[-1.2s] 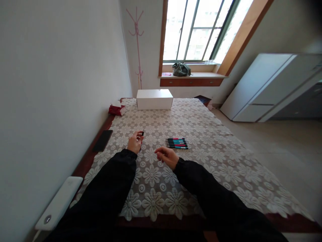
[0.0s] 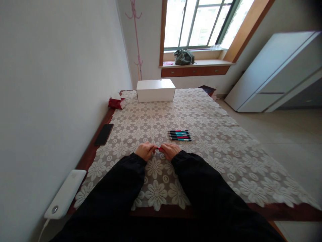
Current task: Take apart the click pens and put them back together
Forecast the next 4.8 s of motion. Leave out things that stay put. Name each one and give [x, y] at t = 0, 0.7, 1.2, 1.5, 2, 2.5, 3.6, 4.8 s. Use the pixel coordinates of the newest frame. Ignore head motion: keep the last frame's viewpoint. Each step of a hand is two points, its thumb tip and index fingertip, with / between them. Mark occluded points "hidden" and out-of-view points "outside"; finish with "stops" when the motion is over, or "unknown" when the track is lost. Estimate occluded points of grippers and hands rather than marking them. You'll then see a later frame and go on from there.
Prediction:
red click pen barrel: [159, 149] [161, 149] [160, 149] [161, 148] [164, 148] [168, 146] [168, 148] [167, 149]
black pen grip section: [154, 149] [156, 149] [155, 149] [154, 148] [151, 147] [148, 145] [149, 145] [148, 150]
left hand: [157, 148]/[157, 152] [157, 148]/[155, 154] [157, 147]/[153, 156] [159, 152]/[158, 149] [155, 148]/[155, 147] [150, 145]/[152, 144] [149, 147]/[151, 146] [153, 154]/[153, 152]
right hand: [159, 150]/[162, 151] [158, 151]/[159, 149] [159, 150]/[159, 151] [159, 150]/[158, 149] [162, 149]/[161, 148] [168, 145]/[165, 143] [166, 148]/[165, 149] [164, 152]/[164, 152]

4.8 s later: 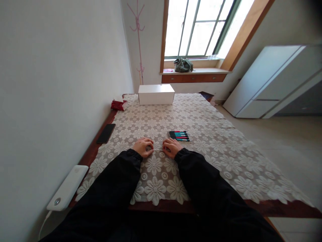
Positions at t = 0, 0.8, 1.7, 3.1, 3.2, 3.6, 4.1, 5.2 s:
left hand: [153, 151]/[153, 150] [155, 152]/[155, 152] [151, 152]/[153, 152] [149, 152]/[153, 150] [150, 152]/[153, 151] [151, 151]/[153, 151] [151, 151]/[153, 151] [147, 146]/[151, 145]
right hand: [164, 150]/[164, 150] [165, 146]/[164, 147] [170, 144]/[169, 145] [168, 140]/[167, 141] [170, 138]/[168, 141] [171, 136]/[174, 147] [170, 138]/[170, 144] [173, 136]/[171, 139]

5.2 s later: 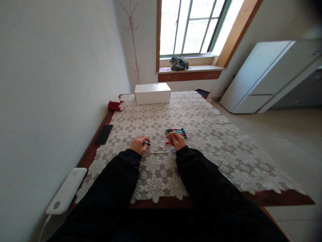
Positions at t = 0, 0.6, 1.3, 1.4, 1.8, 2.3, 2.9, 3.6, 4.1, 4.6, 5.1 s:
thin white pen refill: [160, 152] [160, 152] [160, 152] [160, 152] [160, 152] [160, 152] [160, 152] [160, 152] [160, 151] [161, 151] [156, 139]
left hand: [145, 145]/[149, 144] [147, 146]/[148, 144] [149, 145]/[150, 144] [152, 146]/[152, 145] [155, 148]/[154, 147] [156, 148]/[156, 148] [156, 147]/[155, 147] [156, 147]/[155, 146] [156, 152]/[155, 152] [156, 151]/[156, 151] [149, 141]/[150, 141]
right hand: [171, 134]/[168, 137] [171, 133]/[169, 138] [163, 147]/[163, 147] [162, 146]/[162, 147] [161, 146]/[161, 147] [156, 147]/[158, 148] [166, 143]/[166, 143] [162, 143]/[159, 136] [169, 136]/[167, 132] [167, 136]/[164, 136] [166, 139]/[163, 137]

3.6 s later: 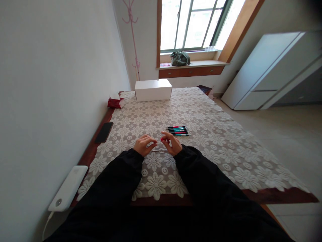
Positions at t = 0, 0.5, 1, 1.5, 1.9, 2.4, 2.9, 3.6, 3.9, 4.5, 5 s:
red click pen barrel: [165, 139] [172, 135] [172, 136] [168, 138] [167, 139] [166, 139] [162, 141] stops
thin white pen refill: [160, 149] [162, 150] [162, 149] [158, 138] [158, 137] [158, 138] stops
left hand: [157, 146]/[157, 144] [157, 150]/[157, 151] [157, 149]/[157, 150] [150, 139]/[152, 140] [151, 139]/[152, 140] [151, 139]/[152, 139] [155, 143]/[155, 141] [155, 143]/[155, 142] [154, 143]/[153, 141] [155, 143]/[154, 143] [148, 148]/[152, 146]
right hand: [163, 142]/[161, 134] [170, 134]/[169, 130] [169, 135]/[166, 134] [167, 138]/[164, 136] [166, 139]/[162, 138] [165, 139]/[162, 140] [161, 144]/[158, 143] [161, 143]/[158, 142] [161, 142]/[159, 142] [162, 143]/[158, 143] [164, 142]/[160, 142]

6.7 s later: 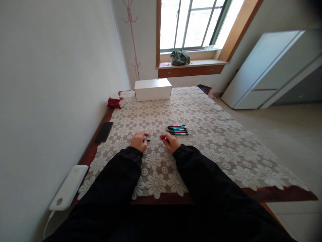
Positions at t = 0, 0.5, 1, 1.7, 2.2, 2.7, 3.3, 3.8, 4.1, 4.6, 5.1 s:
black pen grip section: [147, 140] [148, 138] [149, 136] [151, 138] [153, 141] stops
thin white pen refill: [158, 137] [162, 129] [158, 136] [157, 139] hidden hidden hidden hidden hidden hidden hidden
left hand: [145, 141]/[149, 137] [150, 140]/[151, 138] [151, 138]/[152, 136] [152, 140]/[154, 139] [155, 144]/[155, 141] stops
right hand: [162, 140]/[160, 139] [166, 137]/[164, 131] [164, 139]/[160, 139] [163, 140]/[159, 140] [161, 144]/[159, 143] stops

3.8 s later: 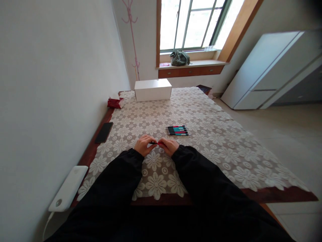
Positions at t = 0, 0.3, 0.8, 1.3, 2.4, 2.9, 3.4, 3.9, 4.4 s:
red click pen barrel: [160, 143] [161, 142] [160, 142] [160, 142] [159, 143] [161, 143] [176, 135] stops
black pen grip section: [153, 143] [153, 142] [154, 142] [154, 142] [153, 143] [153, 143] [169, 135] stops
right hand: [159, 145]/[158, 144] [159, 145]/[159, 144] [159, 144]/[158, 143] [159, 144]/[159, 144] [158, 145]/[158, 145] [159, 144]/[159, 145] [174, 136]/[174, 135] [177, 136]/[178, 136] [178, 136]/[179, 136]

